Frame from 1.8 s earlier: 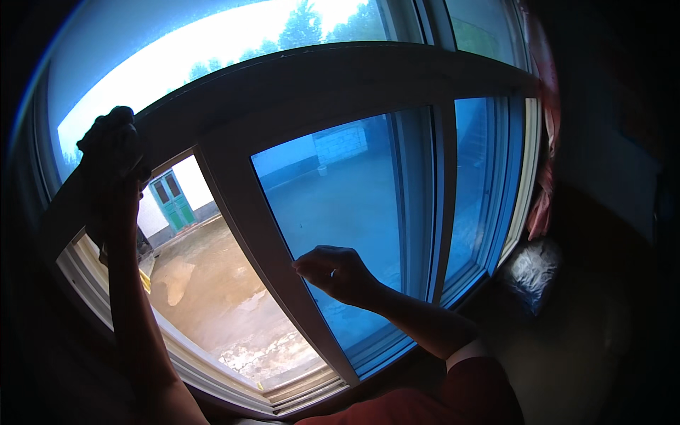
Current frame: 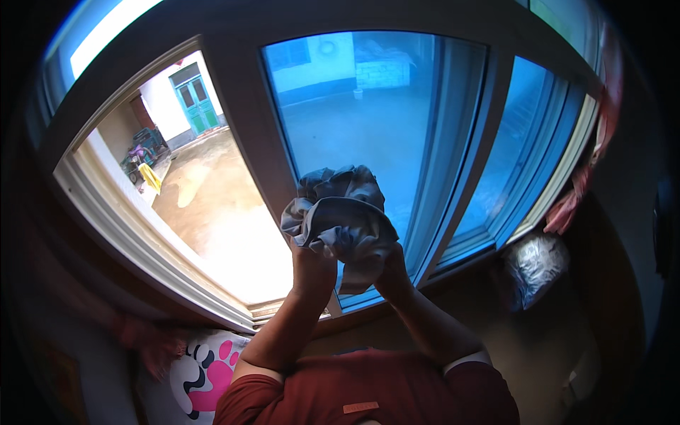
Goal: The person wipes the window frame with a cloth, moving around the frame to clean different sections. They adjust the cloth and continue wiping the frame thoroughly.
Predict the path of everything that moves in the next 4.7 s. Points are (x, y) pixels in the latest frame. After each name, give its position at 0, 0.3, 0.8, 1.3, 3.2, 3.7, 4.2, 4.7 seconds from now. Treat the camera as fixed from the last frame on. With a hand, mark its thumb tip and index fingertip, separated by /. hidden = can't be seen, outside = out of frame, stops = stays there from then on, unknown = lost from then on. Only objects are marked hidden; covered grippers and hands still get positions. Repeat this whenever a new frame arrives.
gray cleaning cloth: (340, 221) (376, 225) (403, 182) outside (84, 88) (97, 60) outside outside
left hand: (335, 231)/(329, 215) (355, 236)/(346, 217) (352, 236)/(335, 210) (293, 189)/(251, 168) (343, 192)/(276, 167) (314, 197)/(276, 177) (302, 198)/(247, 175) (300, 198)/(242, 177)
right hand: (354, 255)/(354, 229) (381, 246)/(384, 226) (405, 185)/(414, 160) outside (86, 93)/(77, 78) (86, 107)/(91, 71) outside outside

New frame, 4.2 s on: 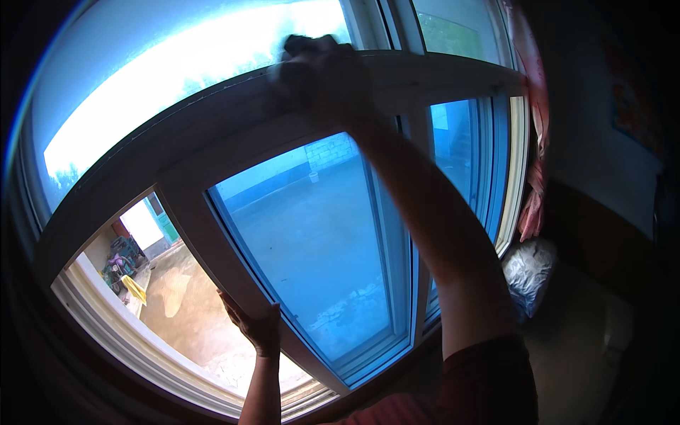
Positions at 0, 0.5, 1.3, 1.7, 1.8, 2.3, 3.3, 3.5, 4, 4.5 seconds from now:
gray cleaning cloth: (297, 66) (249, 83) (350, 57) (411, 60) (413, 57) (370, 58) (463, 69) (471, 64) (420, 63) (474, 65)
left hand: (277, 301)/(224, 290) (275, 301)/(220, 292) (258, 300)/(214, 295) (258, 302)/(213, 300) (263, 301)/(215, 298) (242, 308)/(209, 307) (329, 358)/(304, 359) (338, 374)/(317, 374) (383, 334)/(367, 330) (411, 308)/(397, 304)
right hand: (283, 83)/(298, 58) (254, 81)/(258, 62) (354, 63)/(362, 54) (400, 63)/(404, 52) (414, 57)/(417, 50) (375, 65)/(372, 52) (461, 62)/(461, 66) (467, 62)/(466, 62) (425, 73)/(423, 61) (471, 69)/(474, 63)

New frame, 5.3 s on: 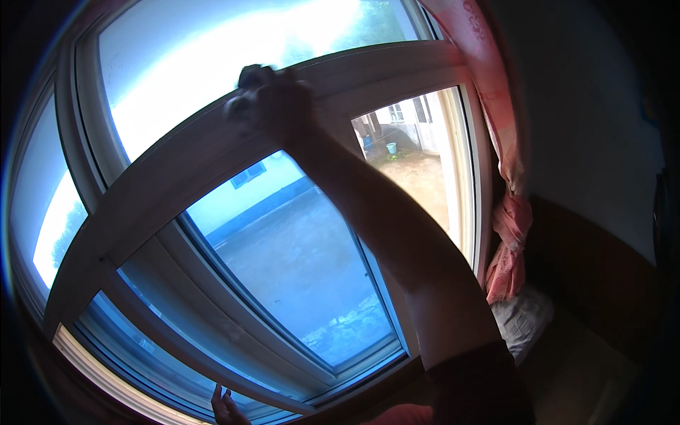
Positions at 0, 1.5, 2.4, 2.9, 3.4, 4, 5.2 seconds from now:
gray cleaning cloth: (246, 100) (396, 49) (444, 43) (367, 53) (267, 87) (150, 172) (109, 213)
left hand: (222, 397)/(216, 387) (297, 361)/(288, 356) (306, 376)/(296, 370) (303, 391)/(298, 385) outside outside outside
right hand: (246, 106)/(253, 93) (395, 51)/(396, 43) (445, 42)/(443, 40) (363, 62)/(362, 51) (262, 101)/(266, 87) (160, 177)/(155, 155) (112, 214)/(114, 205)

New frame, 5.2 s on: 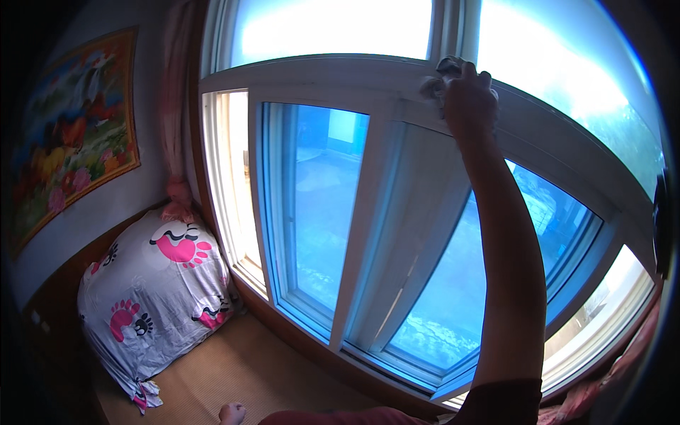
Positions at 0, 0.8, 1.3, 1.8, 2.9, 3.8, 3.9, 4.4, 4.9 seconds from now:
gray cleaning cloth: (442, 82) (379, 66) (288, 71) (239, 84) (207, 77) (206, 84) (207, 84) (198, 118) (234, 168)
left hand: (242, 409)/(240, 410) (204, 411)/(203, 410) (189, 369)/(187, 369) (187, 367)/(186, 367) (164, 297)/(165, 296) (196, 228)/(199, 226) (195, 223)/(198, 221) (195, 203)/(199, 199) (242, 170)/(254, 170)
right hand: (445, 87)/(453, 83) (378, 63)/(389, 57) (285, 69)/(296, 60) (249, 81)/(256, 75) (197, 88)/(198, 81) (188, 95)/(193, 87) (186, 95)/(192, 86) (199, 119)/(201, 112) (236, 164)/(240, 161)

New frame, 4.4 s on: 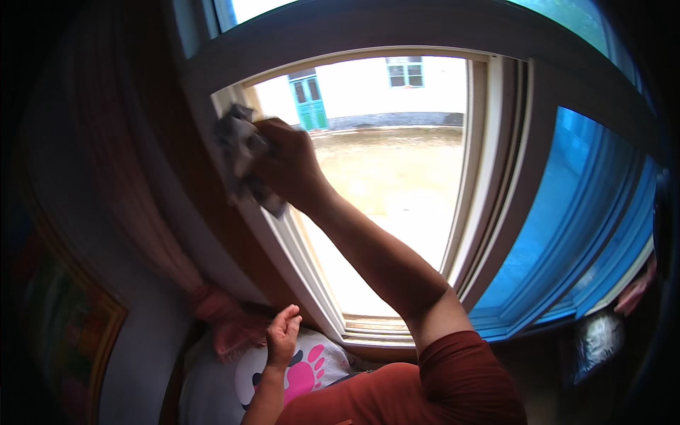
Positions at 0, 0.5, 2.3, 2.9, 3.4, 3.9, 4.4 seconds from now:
gray cleaning cloth: (244, 154) (434, 234) (460, 255) (510, 267) (522, 277) (511, 271) (513, 270)
sliding window screen with beige frame: (465, 186) (465, 186) (465, 186) (465, 186) (468, 200) (468, 200) (472, 191)
left hand: (297, 318)/(295, 307) (403, 224)/(413, 213) (347, 245)/(315, 230) (429, 268)/(428, 264) (451, 258)/(467, 237) (436, 262)/(461, 239) (461, 256)/(472, 240)
right hand: (254, 155)/(247, 134) (443, 226)/(439, 215) (472, 247)/(459, 237) (501, 265)/(506, 248) (498, 273)/(512, 251) (510, 261)/(510, 242) (497, 260)/(508, 244)

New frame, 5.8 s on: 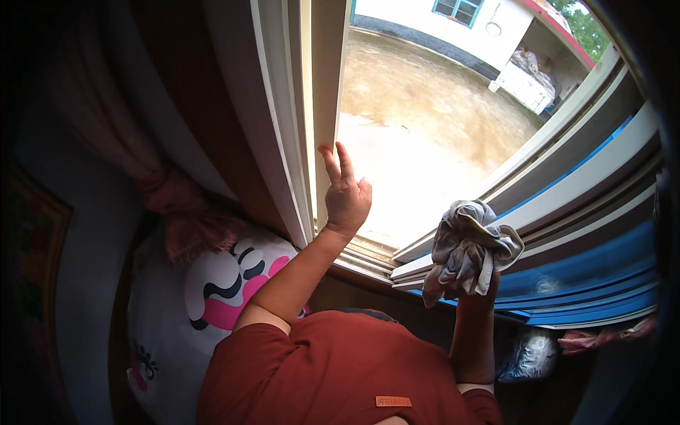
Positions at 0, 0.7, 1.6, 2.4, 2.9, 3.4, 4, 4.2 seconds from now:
gray cleaning cloth: (471, 250) (446, 236) (356, 88) (341, 96) (331, 113) (347, 165) (440, 237) (425, 238)
sliding window screen with beige frame: (409, 143) (460, 155) (490, 129) (490, 129) (490, 129) (490, 129) (479, 140) (467, 133)
left hand: (357, 179)/(335, 143) (380, 189)/(381, 161) (309, 239)/(314, 229) (237, 281)/(240, 269) (244, 266)/(248, 254) (307, 214)/(308, 193) (422, 186)/(405, 140) (416, 181)/(398, 135)
right hand: (485, 235)/(465, 225) (459, 226)/(448, 203) (376, 75)/(366, 77) (362, 72)/(357, 76) (348, 86)/(342, 91) (403, 147)/(372, 139) (495, 215)/(465, 205) (456, 195)/(436, 178)

